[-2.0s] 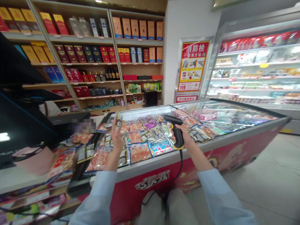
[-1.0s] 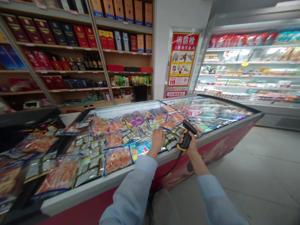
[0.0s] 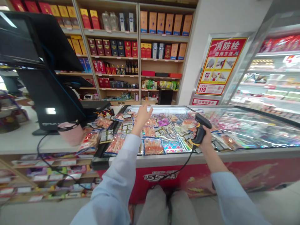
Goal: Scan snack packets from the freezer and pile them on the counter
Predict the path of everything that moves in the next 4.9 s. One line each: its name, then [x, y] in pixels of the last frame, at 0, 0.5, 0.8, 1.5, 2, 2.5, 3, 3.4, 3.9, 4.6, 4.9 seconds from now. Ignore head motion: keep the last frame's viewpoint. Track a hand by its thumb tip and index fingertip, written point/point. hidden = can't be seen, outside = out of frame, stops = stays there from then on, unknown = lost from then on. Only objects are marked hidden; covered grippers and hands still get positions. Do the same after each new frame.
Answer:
black and yellow barcode scanner: [200, 129] [151, 130] [153, 128] [151, 129] [150, 128] [151, 130] [151, 130] [152, 130] [153, 128] [194, 129] [220, 136]
small green and silver snack packet: hidden [129, 126] [129, 126] [129, 123] [124, 118] [128, 112] [130, 112] [129, 112] [126, 111] [156, 123] [173, 124]
left hand: [151, 108]/[151, 106] [131, 127]/[128, 122] [131, 127]/[125, 124] [130, 128]/[125, 126] [126, 122]/[123, 120] [131, 117]/[129, 114] [132, 118]/[130, 114] [132, 117]/[130, 115] [130, 116]/[126, 113] [159, 129]/[156, 126] [177, 130]/[173, 127]
right hand: [203, 125]/[198, 126] [152, 125]/[150, 130] [154, 124]/[151, 129] [152, 125]/[148, 130] [151, 125]/[148, 129] [151, 126]/[148, 131] [151, 127]/[149, 130] [152, 126]/[151, 128] [154, 125]/[151, 129] [197, 126]/[191, 126] [225, 134]/[216, 133]

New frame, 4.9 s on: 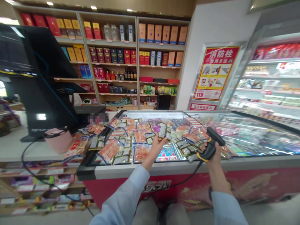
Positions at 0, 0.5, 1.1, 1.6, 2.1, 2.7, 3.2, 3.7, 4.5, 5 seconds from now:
black and yellow barcode scanner: [212, 144] [211, 145] [209, 147] [191, 135] [173, 135] [155, 135] [155, 135] [154, 136] [154, 137] [174, 137]
small green and silver snack packet: [164, 131] [173, 141] [175, 146] hidden hidden hidden hidden hidden hidden hidden
small green and silver snack packet: hidden hidden hidden hidden hidden [138, 133] [136, 126] [133, 123] [133, 124] [151, 131]
left hand: [167, 137]/[165, 134] [176, 147]/[174, 140] [174, 146]/[173, 140] [163, 141]/[162, 134] [145, 139]/[145, 136] [144, 139]/[140, 134] [140, 131]/[137, 130] [135, 127]/[134, 127] [136, 127]/[134, 127] [151, 135]/[151, 133]

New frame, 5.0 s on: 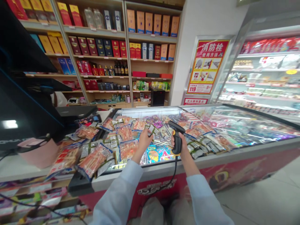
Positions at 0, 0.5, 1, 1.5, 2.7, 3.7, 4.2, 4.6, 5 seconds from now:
black and yellow barcode scanner: [177, 136] [211, 140] [210, 143] [188, 128] [160, 129] [160, 130] [160, 130] [183, 127] [213, 135]
small green and silver snack packet: [151, 130] [179, 131] [179, 136] hidden hidden hidden hidden hidden hidden
small orange snack packet with blue edges: [139, 125] [139, 125] [139, 125] hidden [139, 121] [142, 119] [142, 119] [158, 116] [189, 129]
left hand: [152, 135]/[151, 133] [176, 131]/[177, 129] [175, 138]/[177, 137] [144, 121]/[145, 118] [140, 126]/[135, 118] [141, 125]/[138, 115] [141, 124]/[138, 115] [156, 123]/[151, 111] [186, 134]/[181, 123]
right hand: [179, 133]/[173, 134] [215, 137]/[208, 138] [214, 139]/[207, 139] [190, 125]/[185, 126] [160, 124]/[157, 128] [160, 125]/[157, 129] [160, 125]/[158, 129] [185, 122]/[180, 125] [217, 131]/[210, 133]

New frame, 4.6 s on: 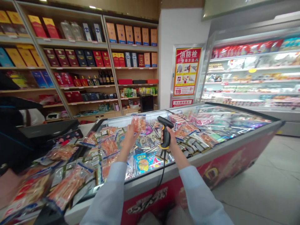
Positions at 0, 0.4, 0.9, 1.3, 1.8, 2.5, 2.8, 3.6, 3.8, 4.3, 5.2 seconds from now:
black and yellow barcode scanner: [166, 132] [194, 135] [197, 141] [196, 141] [173, 130] [140, 138] stops
small orange snack packet with blue edges: [139, 124] [172, 132] [172, 136] [172, 137] [166, 136] hidden hidden hidden hidden hidden hidden
left hand: [140, 131]/[134, 119] [171, 138]/[165, 127] [173, 143]/[169, 134] [172, 142]/[168, 134] [132, 125]/[125, 117] [126, 139]/[130, 132] [130, 141]/[131, 137] [130, 140]/[127, 134] [130, 140]/[131, 136] [130, 140]/[129, 136] [127, 138]/[127, 134]
right hand: [167, 127]/[163, 130] [197, 131]/[192, 134] [199, 137]/[194, 138] [198, 137]/[193, 138] [175, 127]/[171, 128] [139, 133]/[138, 138] stops

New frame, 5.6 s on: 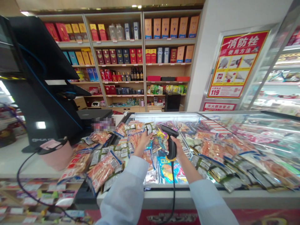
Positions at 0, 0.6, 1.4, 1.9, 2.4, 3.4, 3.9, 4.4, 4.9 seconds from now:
black and yellow barcode scanner: [171, 141] [170, 142] [173, 140] [235, 141] [275, 167] [272, 164] [270, 163] [180, 142] [161, 144]
small green and silver snack packet: [149, 129] [149, 129] [150, 127] [179, 118] [212, 148] [209, 150] stops
left hand: [154, 133]/[153, 131] [154, 133]/[152, 130] [154, 132]/[153, 130] [182, 126]/[177, 119] [210, 152]/[207, 137] [208, 150]/[198, 138] [195, 137]/[186, 124] [142, 128]/[137, 119] [135, 132]/[130, 127]
right hand: [170, 136]/[168, 141] [169, 137]/[167, 141] [173, 136]/[171, 140] [238, 136]/[226, 137] [281, 161]/[266, 161] unknown

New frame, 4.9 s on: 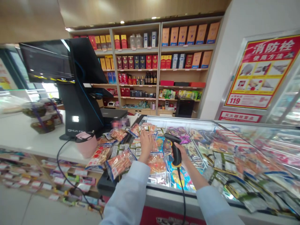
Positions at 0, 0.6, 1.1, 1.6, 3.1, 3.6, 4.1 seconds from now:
black and yellow barcode scanner: [175, 148] [177, 148] [176, 150] [176, 150] hidden [290, 187] [291, 187]
orange snack packet with blue edges: [154, 143] [155, 142] [153, 137] [152, 137] [232, 156] [226, 162] [228, 162]
left hand: [150, 133]/[145, 127] [150, 135]/[146, 130] [147, 132]/[145, 127] [146, 131]/[145, 127] [210, 139]/[206, 133] [220, 155]/[212, 146] [221, 154]/[213, 146]

